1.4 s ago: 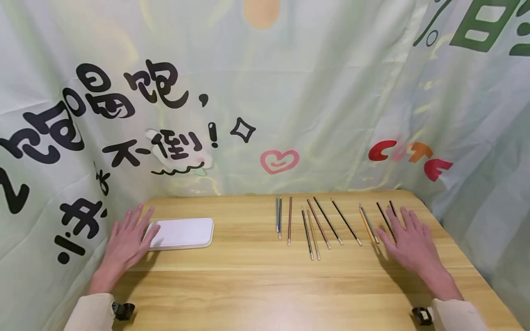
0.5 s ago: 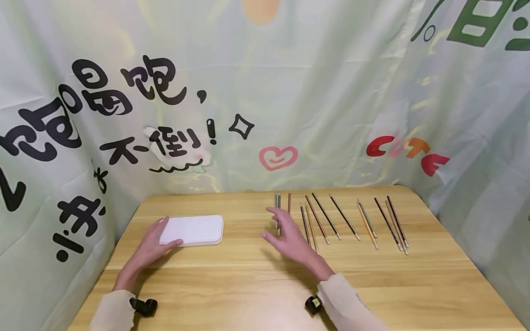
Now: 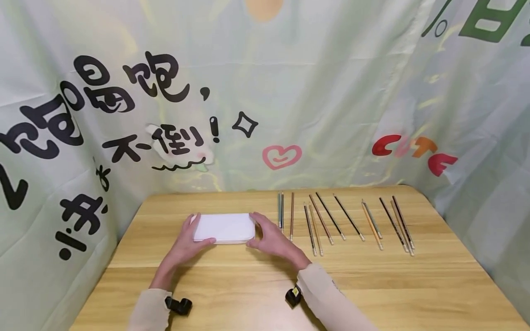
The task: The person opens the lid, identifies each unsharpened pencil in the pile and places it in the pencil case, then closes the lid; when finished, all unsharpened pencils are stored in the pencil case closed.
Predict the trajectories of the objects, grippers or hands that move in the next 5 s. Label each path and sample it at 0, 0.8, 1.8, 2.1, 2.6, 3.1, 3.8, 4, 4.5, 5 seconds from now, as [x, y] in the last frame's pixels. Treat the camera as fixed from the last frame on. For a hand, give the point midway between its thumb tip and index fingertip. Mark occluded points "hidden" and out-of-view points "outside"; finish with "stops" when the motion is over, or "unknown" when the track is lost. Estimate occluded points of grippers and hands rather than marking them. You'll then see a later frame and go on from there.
white pencil case: [224, 228] [237, 230] [235, 227] stops
left hand: [209, 228] [222, 232] [212, 234] stops
right hand: [252, 229] [262, 230] [265, 208] [269, 199] [270, 202] [268, 202] [275, 201] [283, 200] [316, 206] [322, 219]

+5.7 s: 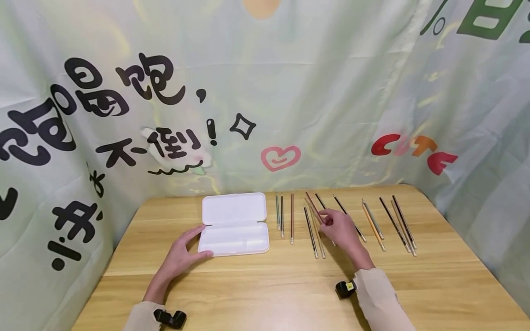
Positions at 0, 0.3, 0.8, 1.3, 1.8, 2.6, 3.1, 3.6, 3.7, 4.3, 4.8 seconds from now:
red striped pencil: [320, 217] [317, 211] [297, 210] [267, 220] [239, 221] [235, 235] [233, 235] stops
right hand: [325, 220] [324, 218] [308, 217] [281, 225] [255, 225] [247, 234] [247, 235] [248, 231] [251, 227] [288, 213] [294, 221]

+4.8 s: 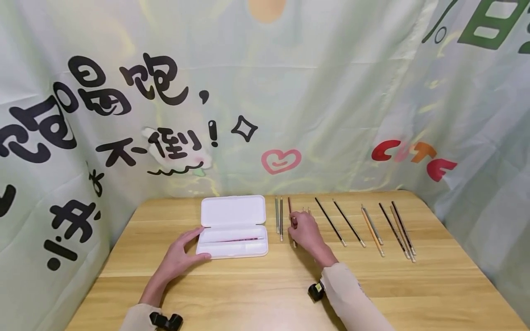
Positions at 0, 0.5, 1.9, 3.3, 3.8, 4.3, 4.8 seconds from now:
red striped pencil: [291, 222] [291, 220] [256, 224] [231, 238] stops
right hand: [293, 224] [295, 223] [272, 227] [257, 232] [288, 224] [326, 212] [334, 215]

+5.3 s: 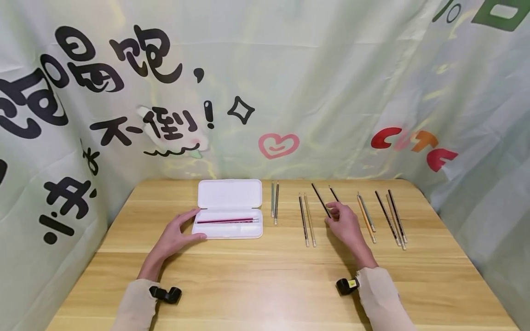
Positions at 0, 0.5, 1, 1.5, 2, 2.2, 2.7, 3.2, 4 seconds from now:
dark green pencil: [326, 208] [324, 208] [314, 203] [293, 204] [259, 210] [245, 207] [229, 212] [228, 217] [229, 219]
right hand: [331, 213] [334, 216] [327, 212] [308, 214] [280, 216] [267, 212] [248, 212] [244, 215] [269, 206]

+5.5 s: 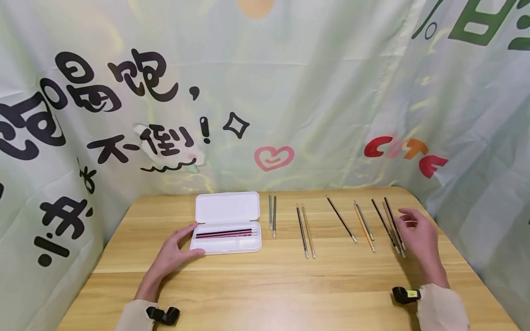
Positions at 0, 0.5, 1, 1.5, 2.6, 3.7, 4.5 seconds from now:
dark blue pencil: [395, 222] [396, 223] [399, 222] [383, 208] [296, 220] [228, 231] [227, 235]
right hand: [405, 216] [407, 229] [412, 229] [397, 218] [315, 225] [245, 228] [271, 224]

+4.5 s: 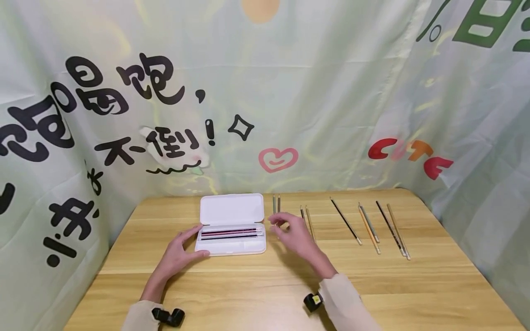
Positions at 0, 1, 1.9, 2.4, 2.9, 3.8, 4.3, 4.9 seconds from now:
tan wooden pencil: [398, 231] hidden [397, 230] [398, 213] [362, 213] [292, 227] [252, 224] [233, 235]
right hand: [276, 225] [381, 208] [411, 232] [407, 220] [375, 218] [308, 230] [270, 224] [249, 232]

